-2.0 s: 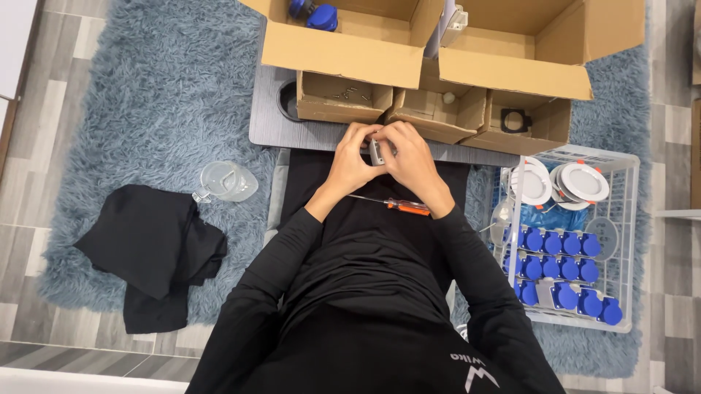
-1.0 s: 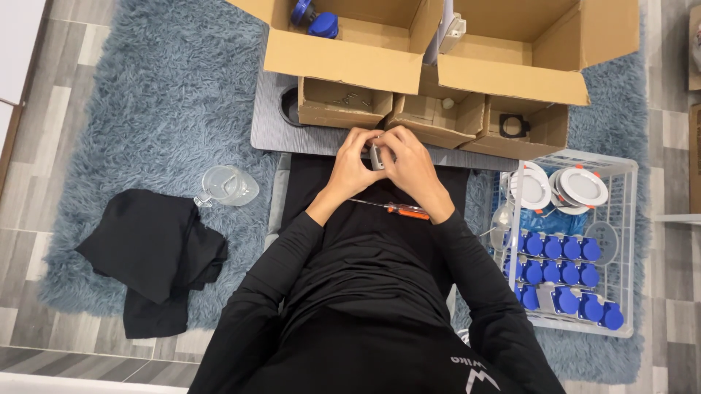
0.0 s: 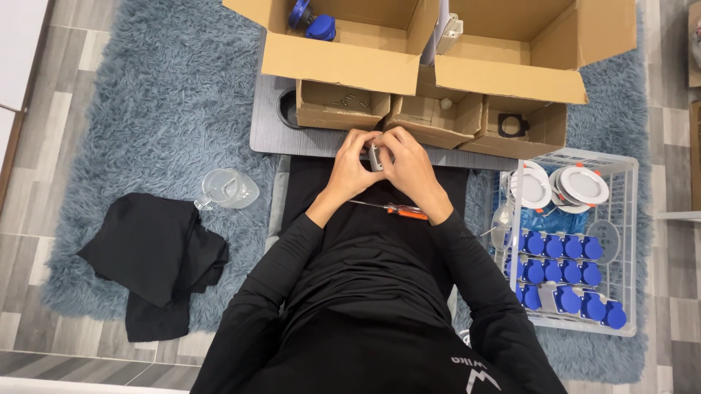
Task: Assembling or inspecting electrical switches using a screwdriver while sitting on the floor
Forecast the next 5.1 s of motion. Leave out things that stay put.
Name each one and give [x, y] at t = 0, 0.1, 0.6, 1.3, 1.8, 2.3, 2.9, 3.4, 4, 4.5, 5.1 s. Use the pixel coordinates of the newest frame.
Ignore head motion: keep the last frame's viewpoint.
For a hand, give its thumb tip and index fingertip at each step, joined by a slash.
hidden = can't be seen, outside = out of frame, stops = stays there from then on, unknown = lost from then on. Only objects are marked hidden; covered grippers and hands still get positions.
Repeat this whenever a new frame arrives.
right hand: [383, 146]/[378, 147] [383, 146]/[378, 148] [383, 147]/[377, 147] [381, 147]/[377, 144] [384, 149]/[379, 148] [384, 147]/[380, 147] [384, 149]/[380, 150] [383, 150]/[380, 148] [384, 150]/[381, 150] [384, 150]/[381, 149] [396, 146]/[393, 140]

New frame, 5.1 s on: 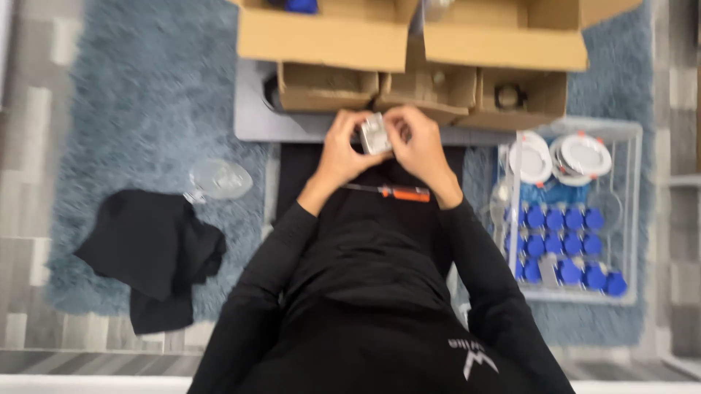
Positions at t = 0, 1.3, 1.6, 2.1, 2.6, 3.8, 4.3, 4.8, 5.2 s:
white plastic socket housing: [375, 136] [367, 137] [373, 128] [376, 131] [371, 131] [370, 123] stops
left hand: [389, 153]/[372, 115] [388, 147]/[370, 112] [387, 145]/[371, 107] [390, 150]/[370, 113] [376, 154]/[376, 101] stops
right hand: [389, 126]/[385, 119] [370, 124]/[368, 121] [385, 120]/[380, 111] [402, 119]/[400, 110] [402, 119]/[401, 109] [373, 134]/[372, 131] stops

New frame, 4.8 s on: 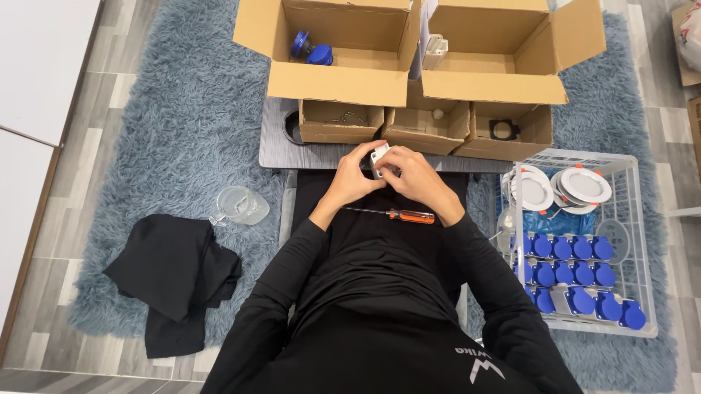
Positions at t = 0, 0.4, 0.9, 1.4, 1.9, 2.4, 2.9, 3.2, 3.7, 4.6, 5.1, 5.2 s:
right hand: [384, 172]/[380, 170] [383, 170]/[381, 165] [384, 169]/[380, 165] [385, 167]/[380, 163] [386, 168]/[383, 165] [386, 168]/[383, 165] [394, 161]/[391, 156] [409, 159]/[406, 154] [397, 153]/[393, 151] stops

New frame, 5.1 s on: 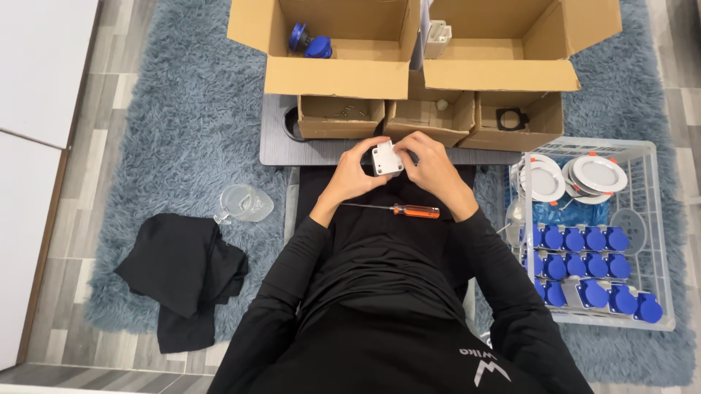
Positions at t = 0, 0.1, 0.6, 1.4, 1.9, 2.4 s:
white plastic socket housing: [386, 159] [385, 159] [384, 157] [369, 176] [384, 174] [388, 159]
left hand: [390, 181]/[388, 138] [390, 180]/[388, 137] [390, 179]/[387, 136] [364, 166]/[371, 161] [384, 195]/[380, 160] [388, 182]/[388, 146]
right hand: [401, 153]/[396, 151] [401, 153]/[396, 152] [399, 150]/[394, 148] [407, 150]/[402, 149] [390, 175]/[387, 154] [390, 180]/[393, 138]

